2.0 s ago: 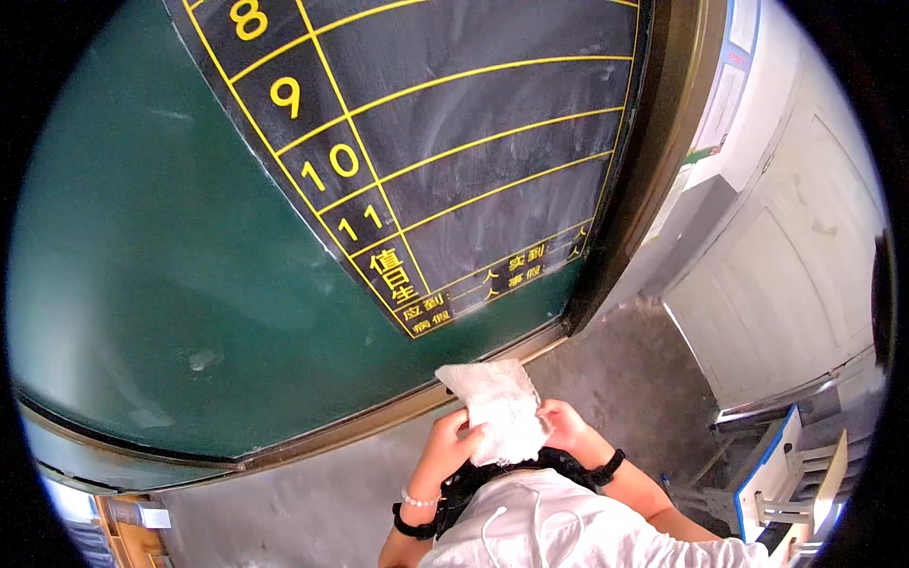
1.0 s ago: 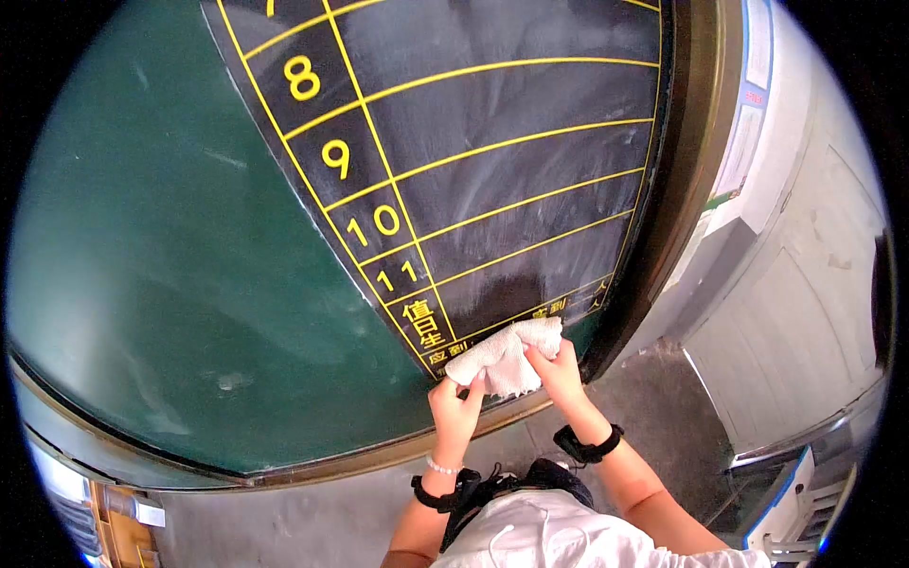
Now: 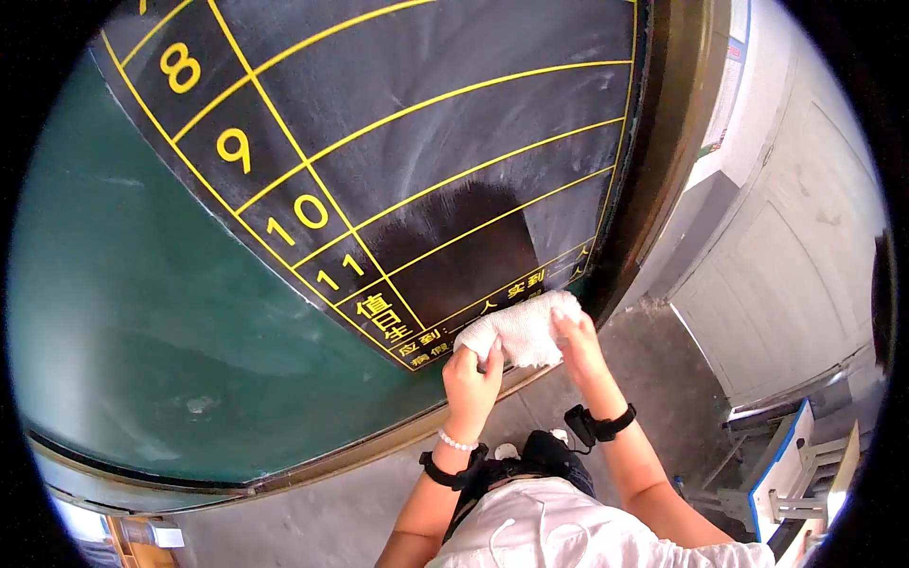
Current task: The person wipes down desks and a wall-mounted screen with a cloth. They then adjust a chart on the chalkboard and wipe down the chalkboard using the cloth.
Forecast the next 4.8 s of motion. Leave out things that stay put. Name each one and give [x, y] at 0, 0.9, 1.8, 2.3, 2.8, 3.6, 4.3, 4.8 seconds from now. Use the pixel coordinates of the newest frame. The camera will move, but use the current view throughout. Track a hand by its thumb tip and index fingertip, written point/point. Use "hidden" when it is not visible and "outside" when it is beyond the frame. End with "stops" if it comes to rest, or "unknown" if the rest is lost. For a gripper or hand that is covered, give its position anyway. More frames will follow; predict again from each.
white cleaning cloth: [520, 329] [516, 322] [583, 218] [574, 209] [354, 230] [597, 207] [544, 137] [364, 147]
left hand: [500, 339]/[490, 338] [487, 347]/[480, 344] [541, 276]/[555, 220] [597, 280]/[590, 223] [407, 363]/[373, 318] [603, 300]/[614, 247] [422, 377]/[384, 321] [332, 416]/[291, 379]
right hand: [553, 313]/[542, 307] [544, 307]/[534, 304] [631, 259]/[609, 226] [540, 262]/[563, 220] [387, 302]/[368, 268] [566, 271]/[586, 247] [489, 209]/[569, 132] [377, 263]/[370, 165]

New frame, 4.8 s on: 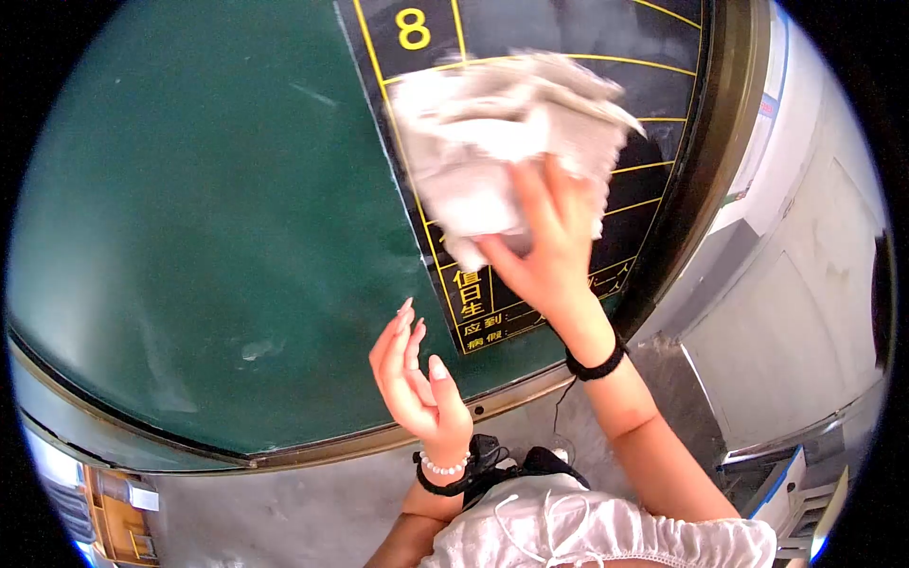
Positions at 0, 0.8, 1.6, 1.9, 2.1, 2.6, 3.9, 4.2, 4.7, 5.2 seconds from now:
white cleaning cloth: [500, 145] [470, 179] [521, 169] [570, 40] outside [617, 238] [552, 231] [540, 325] [572, 404] [562, 421]
left hand: [432, 358]/[400, 319] [490, 250]/[490, 197] [539, 278]/[526, 209] [589, 171]/[591, 68] [637, 32]/outside [613, 312]/[618, 264] [477, 339]/[447, 300] [472, 390]/[470, 368] [466, 404]/[450, 367] [484, 397]/[456, 360]
right hand: [484, 238]/[510, 158] [481, 250]/[464, 211] [551, 230]/[528, 183] [601, 119]/[573, 46] outside [593, 268]/[608, 244] [557, 280]/[544, 225] [558, 359]/[549, 317] [586, 402]/[575, 397] [587, 409]/[572, 408]

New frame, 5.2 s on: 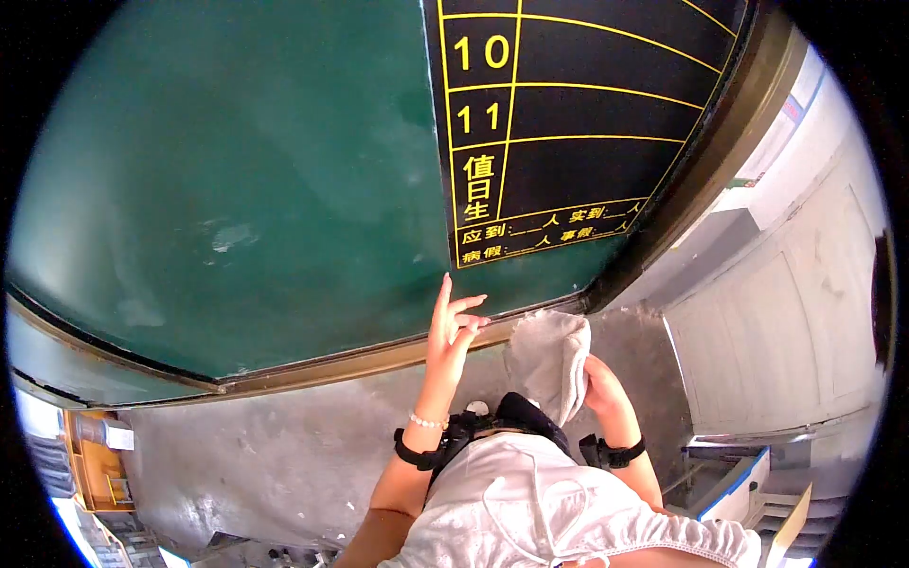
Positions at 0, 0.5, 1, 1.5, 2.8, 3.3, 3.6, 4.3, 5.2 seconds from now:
white cleaning cloth: [550, 362] [569, 367] [577, 367] [574, 366] [551, 359] [552, 360] [555, 357] [566, 344] [532, 323]
black and yellow timetable chart: [575, 106] [575, 106] [575, 106] [575, 106] [575, 106] [575, 106] [563, 127] [559, 122] [600, 108]
left hand: [475, 319]/[448, 277] [466, 316]/[450, 274] [471, 314]/[466, 278] [466, 313]/[447, 277] [469, 308]/[454, 274] [473, 309]/[447, 272] [467, 302]/[447, 272] [514, 283]/[503, 291] [599, 328]/[591, 322]
right hand: [577, 353]/[562, 350] [593, 359]/[578, 354] [601, 360]/[585, 356] [599, 359]/[584, 355] [576, 349]/[561, 349] [574, 355]/[560, 351] [576, 351]/[563, 348] [581, 336]/[569, 334] [583, 335]/[569, 329]

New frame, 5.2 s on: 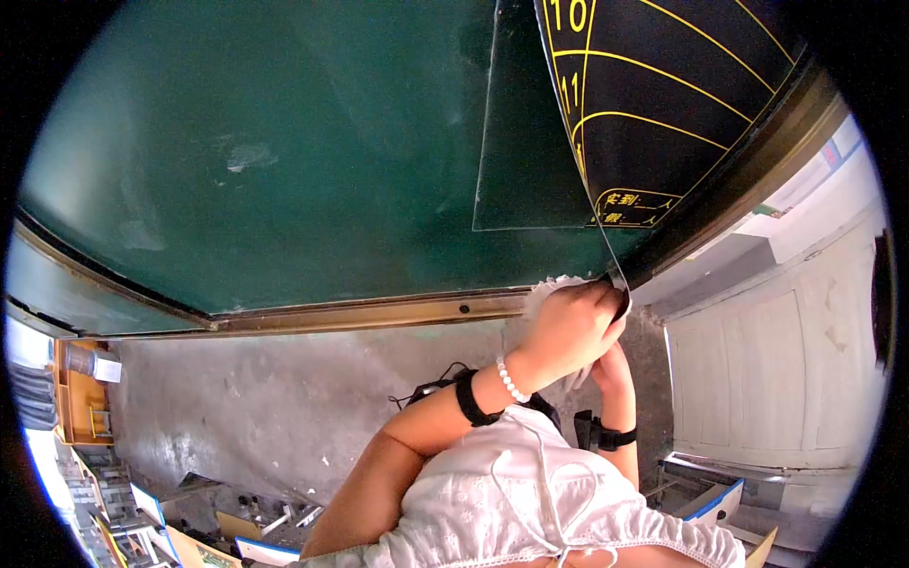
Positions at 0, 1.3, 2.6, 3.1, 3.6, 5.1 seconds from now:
white cleaning cloth: [544, 301] [559, 333] [574, 338] [572, 338] [567, 339] hidden
black and yellow timetable chart: [660, 92] [659, 111] [656, 104] [656, 98] [654, 81] hidden
left hand: [618, 315]/[611, 307] [546, 282]/[538, 287] [487, 249]/[486, 263] [484, 241]/[494, 254] [486, 254]/[484, 251] [598, 314]/[615, 248]
right hand: [594, 323]/[580, 314] [577, 335]/[565, 329] [592, 340]/[581, 334] [593, 339]/[581, 333] [585, 337]/[573, 333] [573, 292]/[557, 289]

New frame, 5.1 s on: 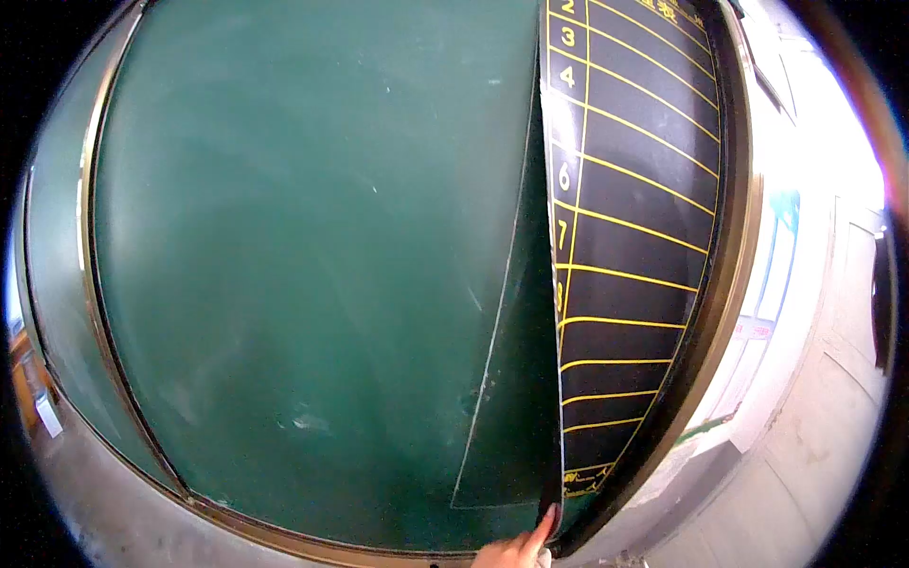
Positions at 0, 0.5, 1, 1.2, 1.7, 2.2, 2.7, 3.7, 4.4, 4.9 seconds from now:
black and yellow timetable chart: [632, 227] [641, 223] [644, 220] [648, 218] [655, 220] [617, 224] [600, 242] [551, 394] [541, 385] [541, 385]
left hand: [540, 549]/[547, 510] [545, 550]/[539, 506] [530, 542]/[515, 507] [526, 540]/[509, 508] [521, 537]/[503, 511] [518, 535]/[500, 515] [489, 516]/[468, 517] [484, 515]/[480, 515] [468, 537]/[440, 500] [436, 525]/[432, 507]
right hand: [533, 546]/[520, 546] [509, 498]/[500, 497] [500, 486]/[492, 484] [498, 484]/[491, 482] [496, 483]/[489, 481] [499, 485]/[492, 483] [497, 508]/[493, 505] outside outside outside

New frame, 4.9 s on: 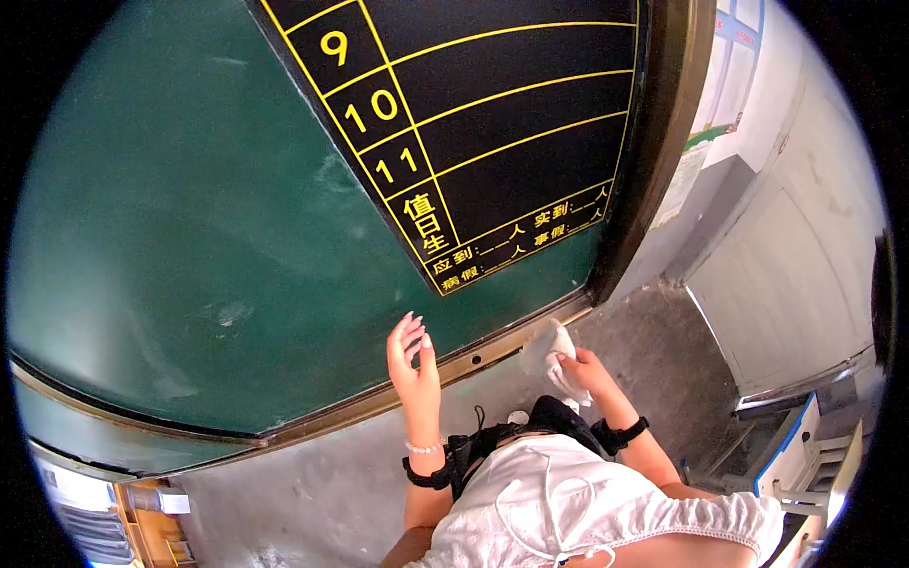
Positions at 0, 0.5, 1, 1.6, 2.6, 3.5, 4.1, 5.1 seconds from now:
white cleaning cloth: [552, 358] [566, 73] [521, 268] [480, 263] [370, 479] [200, 412] [200, 309] [277, 210]
left hand: [425, 337]/[410, 315] [415, 345]/[391, 325] [425, 328]/[413, 310] [500, 364]/[490, 334] [346, 511]/[354, 493] [287, 567]/[290, 560] [205, 488]/[210, 486] [198, 445]/[210, 448]
right hand: [557, 356]/[553, 356] [556, 139]/[563, 104] [541, 291]/[515, 280] [515, 279]/[482, 256] [351, 426]/[347, 445] [216, 426]/[209, 422] [220, 339]/[205, 325] [288, 262]/[282, 231]

